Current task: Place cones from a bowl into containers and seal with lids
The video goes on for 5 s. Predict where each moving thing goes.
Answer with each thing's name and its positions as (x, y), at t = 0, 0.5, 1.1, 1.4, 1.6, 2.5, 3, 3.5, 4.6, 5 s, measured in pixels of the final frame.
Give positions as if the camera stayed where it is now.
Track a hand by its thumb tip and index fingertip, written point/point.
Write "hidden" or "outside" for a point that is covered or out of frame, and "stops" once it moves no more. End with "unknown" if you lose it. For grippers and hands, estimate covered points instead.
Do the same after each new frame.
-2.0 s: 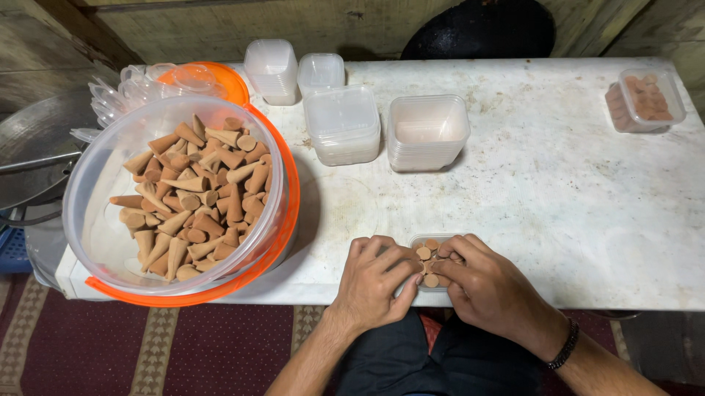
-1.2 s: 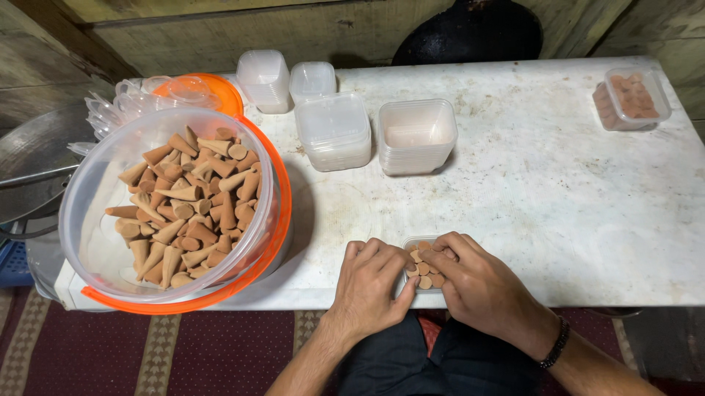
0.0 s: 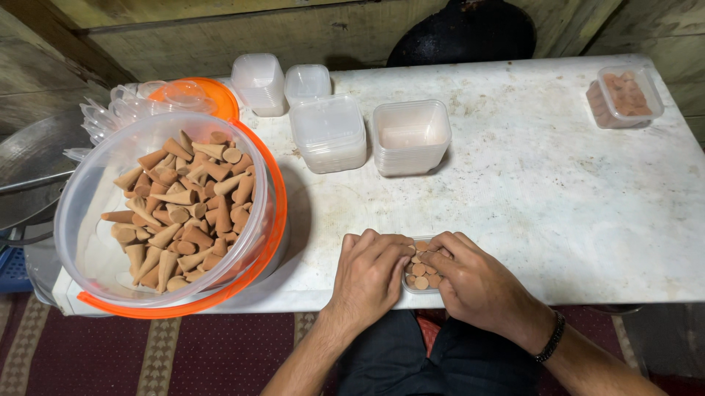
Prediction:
left hand: (405, 255)/(411, 253) (406, 254)/(411, 249) (404, 252)/(407, 243) (407, 247)/(410, 239) (409, 245)/(411, 248) (411, 243)/(408, 248) (405, 249)/(408, 242) (400, 245)/(403, 231) (333, 158)/(270, 131) (343, 167)/(280, 135)
right hand: (457, 275)/(416, 257) (457, 273)/(420, 259) (457, 274)/(420, 261) (459, 275)/(422, 262) (457, 275)/(422, 262) (460, 274)/(420, 259) (463, 275)/(421, 255) (469, 267)/(434, 248) (358, 162)/(354, 149) (335, 171)/(315, 94)

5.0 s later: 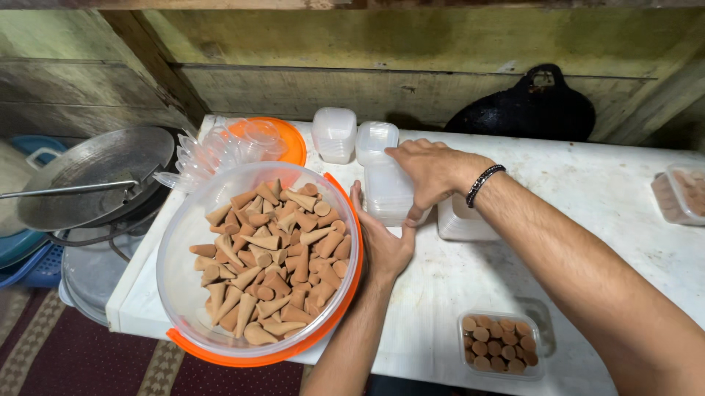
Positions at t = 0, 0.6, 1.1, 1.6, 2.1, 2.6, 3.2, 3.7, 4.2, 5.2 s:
clear rectangular plastic lid: (391, 179) (393, 187) (397, 189) (396, 192) (394, 194) (397, 192) (399, 188) (482, 261) (536, 363) (502, 344)
left hand: (409, 224)/(355, 186) (406, 228)/(361, 186) (401, 231)/(366, 185) (398, 225)/(366, 184) (385, 214)/(362, 186) (381, 214)/(364, 185) (378, 215)/(362, 186) (397, 234)/(388, 195) (532, 365)/(540, 346) (458, 323)/(454, 288)
right hand: (407, 230)/(392, 153) (410, 221)/(394, 167) (413, 228)/(396, 167) (411, 229)/(396, 170) (403, 239)/(393, 168) (399, 224)/(398, 170) (400, 214)/(397, 162) (483, 308)/(476, 230) (565, 371)/(552, 378) (519, 390)/(521, 330)

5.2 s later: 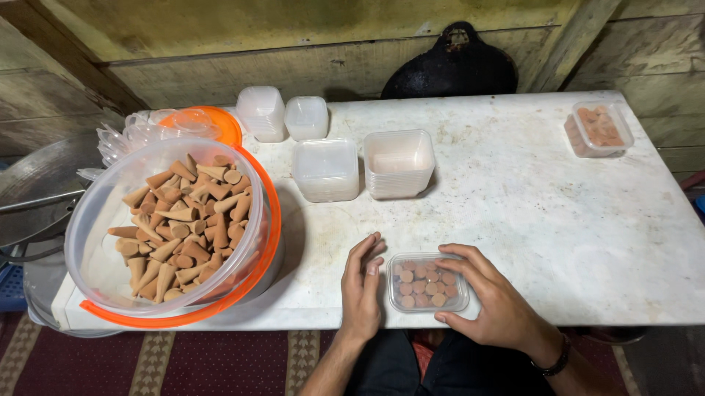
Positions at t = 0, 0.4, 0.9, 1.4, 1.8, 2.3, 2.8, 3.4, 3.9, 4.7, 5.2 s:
left hand: (374, 263)/(374, 235) (386, 268)/(391, 246) (390, 269)/(393, 248) (401, 276)/(401, 250) (404, 279)/(403, 250) (437, 308)/(402, 249) (433, 311)/(403, 249) (411, 301)/(403, 247) (409, 299)/(402, 246) (392, 267)/(398, 244) (393, 268)/(403, 245)
right hand: (437, 317)/(435, 263) (433, 315)/(428, 270) (440, 306)/(443, 247) (437, 297)/(439, 250) (436, 296)/(437, 250) (436, 296)/(437, 250) (439, 299)/(437, 250) (438, 299)/(438, 251) (449, 285)/(445, 247) (454, 257)/(440, 260) (454, 256)/(439, 266)

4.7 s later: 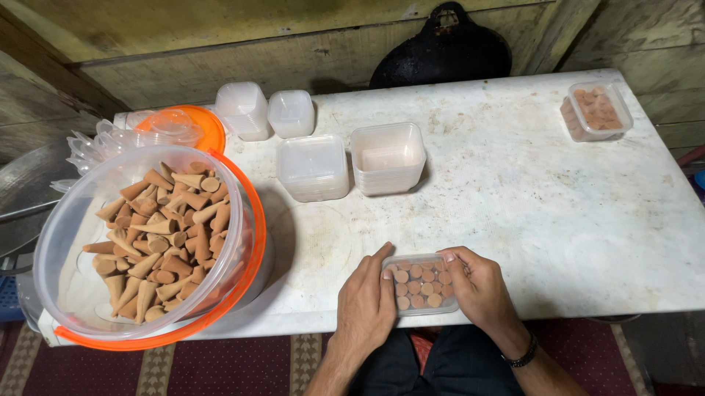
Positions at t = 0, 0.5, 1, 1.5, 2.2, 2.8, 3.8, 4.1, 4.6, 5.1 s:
clear plastic container filled with cones: (422, 286) (422, 285) (422, 285) (421, 285) (425, 283) (421, 276) (420, 273) stops
clear rectangular plastic lid: (422, 284) (422, 283) (422, 283) (421, 283) (425, 281) (421, 274) (420, 270) stops
left hand: (385, 271)/(391, 246) (386, 272)/(396, 246) (384, 273)/(397, 248) (384, 272)/(397, 248) (407, 270)/(398, 242) (408, 290)/(386, 244) (396, 240)/(399, 242) (397, 239)/(399, 240) (389, 243)/(380, 224) (420, 298)/(387, 240)
right hand: (450, 256)/(435, 258) (449, 254)/(435, 264) (448, 255)/(436, 265) (450, 255)/(436, 267) (459, 260)/(442, 251) (463, 269)/(447, 258) (428, 232)/(421, 237) (429, 233)/(421, 236) (445, 225)/(437, 217) (440, 247)/(421, 231)

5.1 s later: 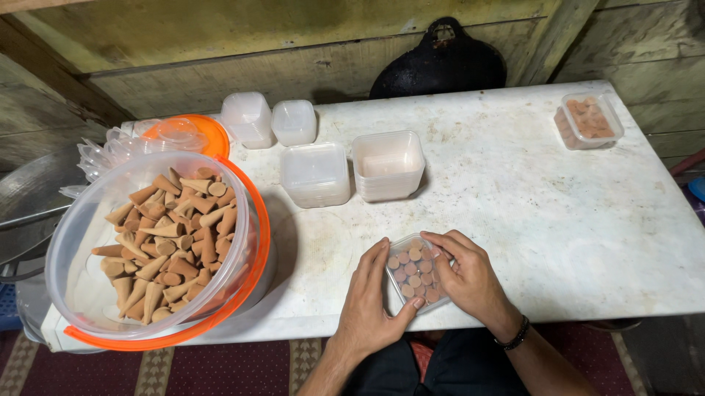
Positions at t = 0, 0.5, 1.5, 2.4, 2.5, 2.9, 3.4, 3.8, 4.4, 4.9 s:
clear plastic container filled with cones: (416, 275) (418, 276) (470, 252) (554, 194) (554, 190) (576, 152) (615, 101) stops
clear rectangular plastic lid: (416, 273) (418, 274) (471, 249) (557, 192) (557, 187) (580, 149) (619, 96) stops
left hand: (421, 299)/(387, 243) (420, 310)/(381, 247) (468, 282)/(441, 236) (564, 216)/(528, 181) (563, 212)/(528, 177) (587, 175)/(549, 139) (623, 113)/(588, 87) (622, 117)/(585, 91) (631, 114)/(578, 90) (631, 118)/(578, 103)
right hand: (440, 250)/(421, 235) (444, 264)/(427, 237) (495, 260)/(494, 251) (571, 217)/(581, 199) (572, 211)/(582, 194) (594, 176)/(610, 155) (638, 118)/(650, 103) (633, 121)/(645, 106) (643, 121)/(656, 105) (643, 119)/(644, 110)

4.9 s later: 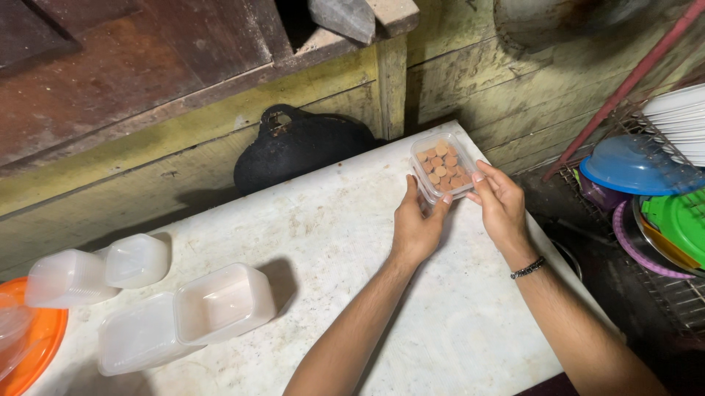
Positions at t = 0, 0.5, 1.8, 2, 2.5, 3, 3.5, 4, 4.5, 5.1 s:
left hand: (449, 194)/(409, 177) (449, 195)/(422, 180) (447, 219)/(413, 194) (426, 259)/(397, 222) (242, 389)/(231, 375) (210, 348)/(147, 312) (211, 341)/(147, 313) (214, 342)/(143, 311) (214, 342)/(141, 313) (207, 344)/(136, 317)
right hand: (475, 175)/(477, 161) (474, 175)/(472, 162) (485, 192)/(491, 171) (495, 206)/(506, 191) (346, 281)/(350, 249) (240, 333)/(198, 283) (230, 333)/(193, 282) (226, 337)/(191, 285) (221, 337)/(188, 286) (226, 354)/(173, 292)

